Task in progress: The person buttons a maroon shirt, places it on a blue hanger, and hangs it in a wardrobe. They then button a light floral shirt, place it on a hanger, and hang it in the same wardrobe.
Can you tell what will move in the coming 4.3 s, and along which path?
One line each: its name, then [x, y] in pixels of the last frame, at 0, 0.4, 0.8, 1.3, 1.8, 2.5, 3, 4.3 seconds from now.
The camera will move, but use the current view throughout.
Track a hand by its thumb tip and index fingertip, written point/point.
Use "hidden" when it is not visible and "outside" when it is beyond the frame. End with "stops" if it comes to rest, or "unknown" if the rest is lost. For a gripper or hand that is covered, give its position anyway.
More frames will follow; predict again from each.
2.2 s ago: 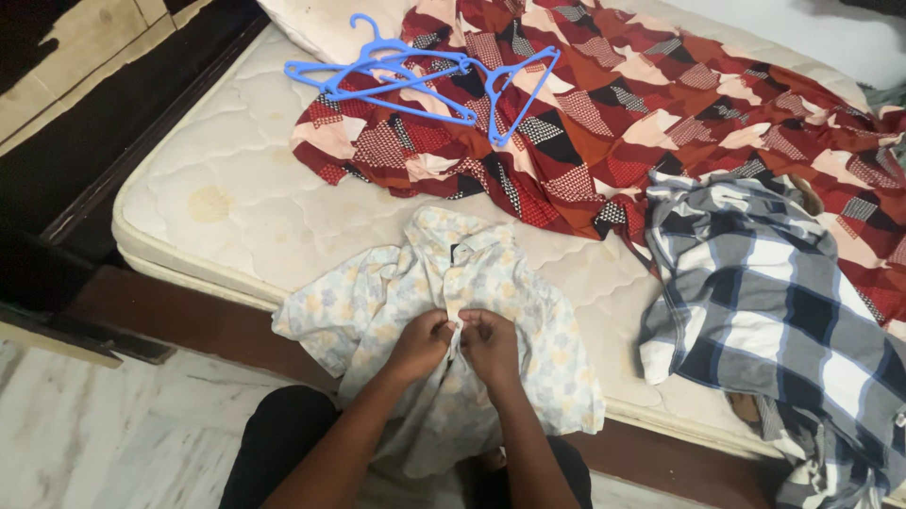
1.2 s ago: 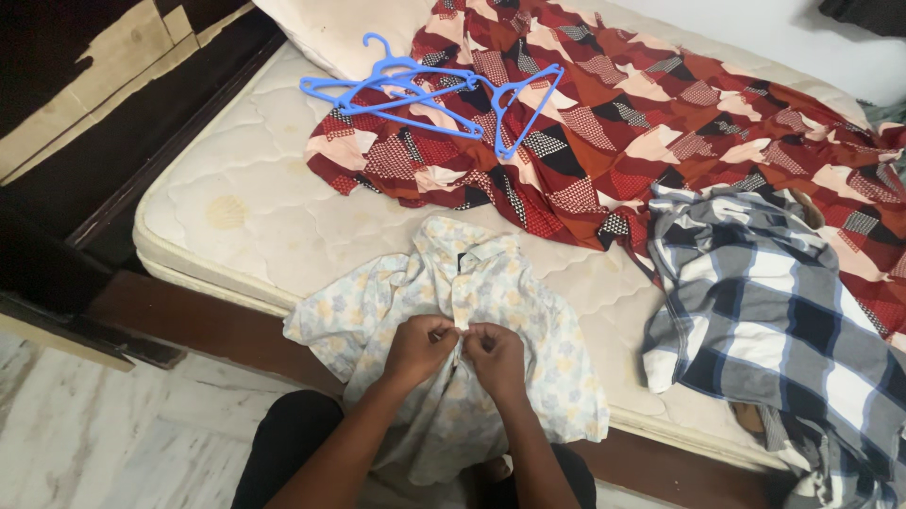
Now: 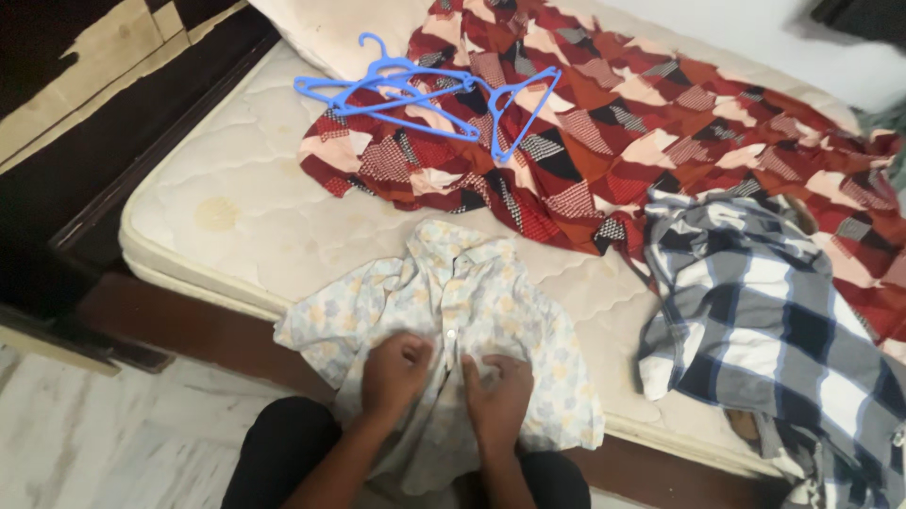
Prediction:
light floral shirt: [447, 361] [451, 370] [451, 316] [440, 290] [447, 305] [441, 291] [440, 293] [446, 300]
left hand: [435, 340]/[423, 346] [394, 287]/[360, 269] [354, 163]/[353, 167] [439, 302]/[425, 298] [440, 323]/[423, 313] [432, 297]/[423, 309] [439, 305]/[434, 307] [448, 312]/[446, 316]
right hand: [471, 358]/[489, 360] [504, 322]/[552, 294] [586, 248]/[597, 241] [450, 318]/[461, 318] [481, 346]/[480, 337] [435, 328]/[450, 319] [453, 316]/[456, 315] [453, 317]/[450, 314]

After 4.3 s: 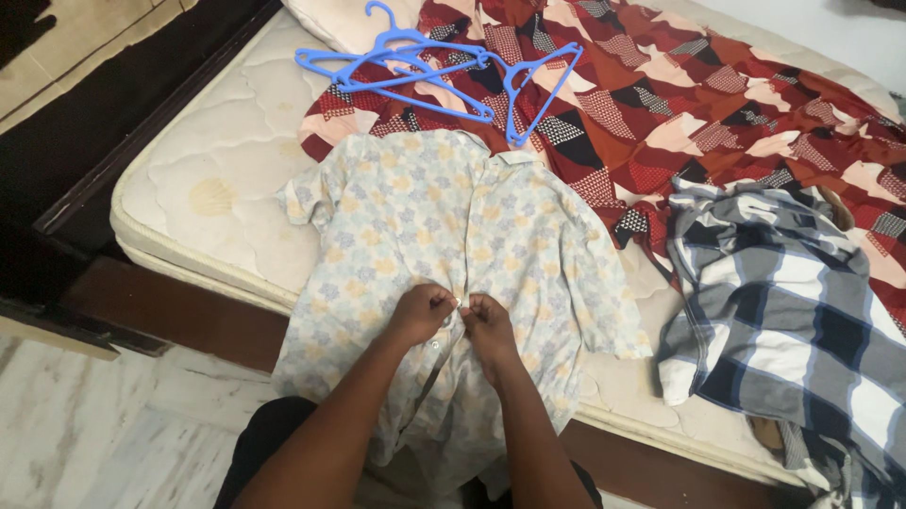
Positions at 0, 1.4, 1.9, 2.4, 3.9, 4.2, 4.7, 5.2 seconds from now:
left hand: [455, 302]/[452, 307] [454, 301]/[452, 304] [457, 302]/[451, 303] [449, 298]/[449, 300] [437, 356]/[435, 351] stops
right hand: [461, 308]/[457, 306] [467, 306]/[459, 301] [458, 309]/[458, 308] [466, 311]/[463, 309] [448, 364]/[444, 362] stops

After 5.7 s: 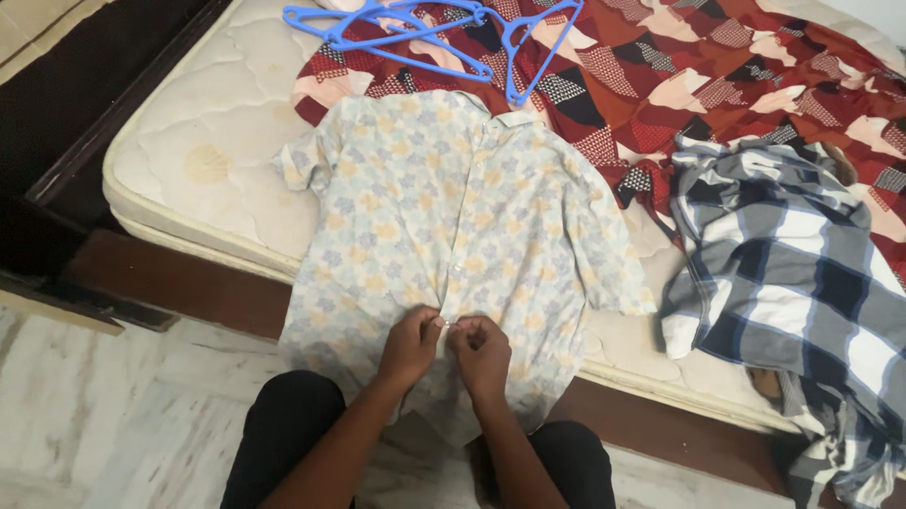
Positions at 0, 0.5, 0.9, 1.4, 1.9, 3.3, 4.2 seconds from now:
light floral shirt: [450, 254] [454, 262] [454, 263] [460, 252] [463, 230] [463, 199] [454, 198]
left hand: [439, 319]/[438, 313] [428, 350]/[423, 348] [447, 360]/[411, 366] [384, 170]/[323, 135] [375, 30]/[368, 23] [461, 237]/[455, 231] [460, 233]/[463, 237]
right hand: [459, 330]/[460, 328] [428, 371]/[448, 358] [436, 368]/[443, 359] [559, 234]/[624, 218] [669, 117]/[679, 117] [473, 249]/[473, 251] [469, 246]/[469, 241]

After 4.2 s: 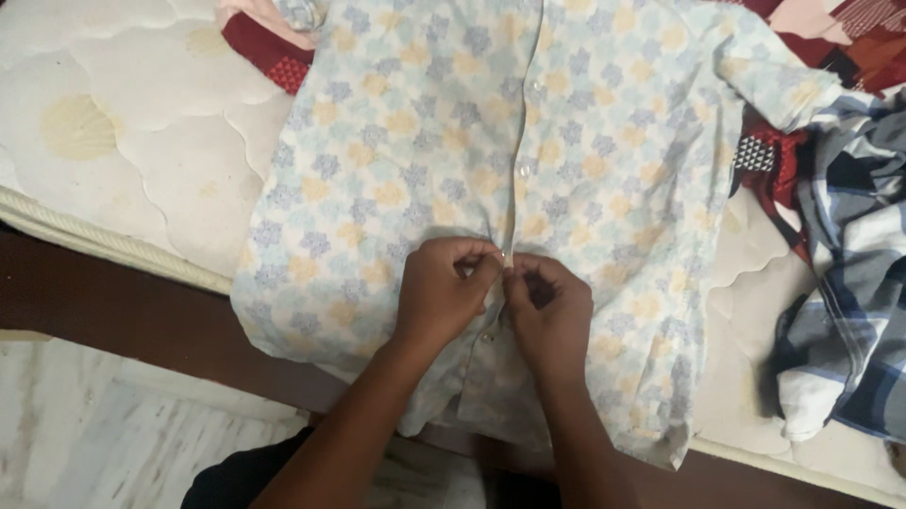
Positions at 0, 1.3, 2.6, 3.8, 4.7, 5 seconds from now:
light floral shirt: [488, 198] [500, 185] [494, 208] [519, 207] [490, 221] [458, 267]
left hand: [497, 255]/[500, 258] [507, 255]/[500, 251] [497, 257]/[489, 262] [353, 256]/[360, 225] [375, 228]/[384, 223] [411, 204]/[404, 182]
right hand: [509, 271]/[508, 262] [507, 265]/[501, 261] [516, 279]/[522, 284] [596, 309]/[621, 287] [584, 286]/[601, 268] [602, 299]/[613, 285]

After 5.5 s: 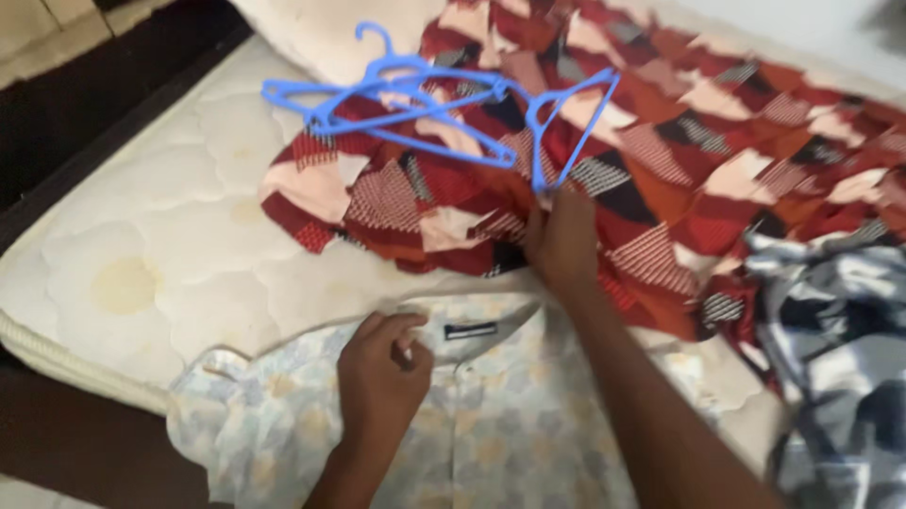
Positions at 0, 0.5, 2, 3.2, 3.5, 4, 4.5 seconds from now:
light floral shirt: [453, 424] [443, 429] [455, 472] [469, 482] [466, 491] stops
blue plastic hanger: [565, 126] [556, 145] [383, 323] [508, 350] [499, 342] stops
left hand: [414, 342]/[421, 318] [408, 346]/[426, 308] [243, 333]/[278, 299] [436, 342]/[415, 321] [510, 411]/[511, 404] [500, 442]/[490, 440] [496, 435]/[491, 436]
right hand: [537, 206]/[546, 193] [556, 198]/[569, 191] [568, 363]/[575, 361] [589, 383]/[597, 366] [526, 404]/[561, 414] [528, 442]/[533, 417] [519, 448]/[542, 415]

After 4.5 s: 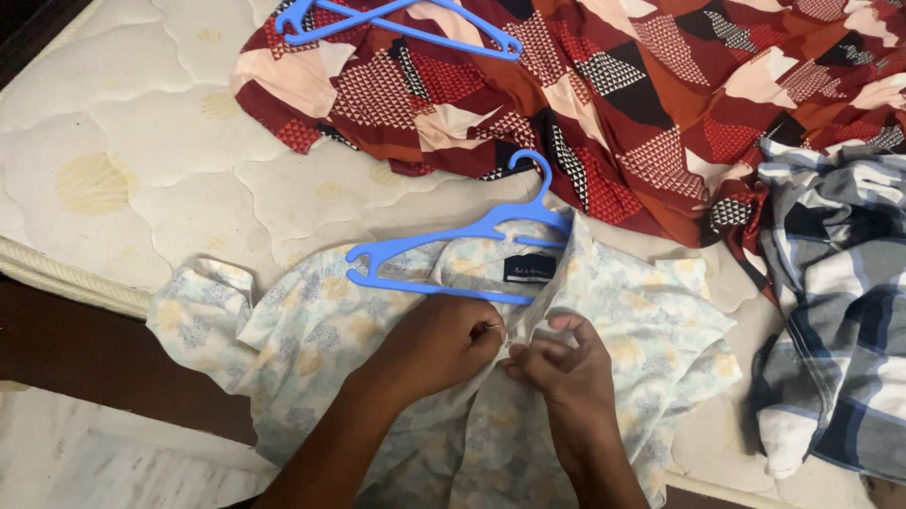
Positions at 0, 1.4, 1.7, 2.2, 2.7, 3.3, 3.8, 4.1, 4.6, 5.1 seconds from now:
light floral shirt: [464, 389] [466, 370] [457, 366] [463, 368] [465, 370] [471, 375] [460, 375] [464, 371] [466, 373] [468, 377]
blue plastic hanger: [503, 243] [526, 258] [516, 263] [523, 256] stops
left hand: [498, 338]/[493, 340] [398, 290]/[393, 278] [353, 258]/[352, 239] [438, 255]/[426, 223] [449, 277]/[445, 259] [482, 315]/[477, 314] [495, 323]/[486, 319] [496, 317]/[494, 316] [502, 312]/[500, 310] [502, 305]/[497, 308]
right hand: [520, 352]/[545, 322] [530, 321]/[521, 307] [527, 328]/[518, 317] [521, 322]/[520, 311] [576, 311]/[585, 297] [526, 325]/[542, 314] [504, 327]/[513, 327] [503, 324]/[506, 315] [505, 324]/[511, 312] [504, 325]/[522, 306]

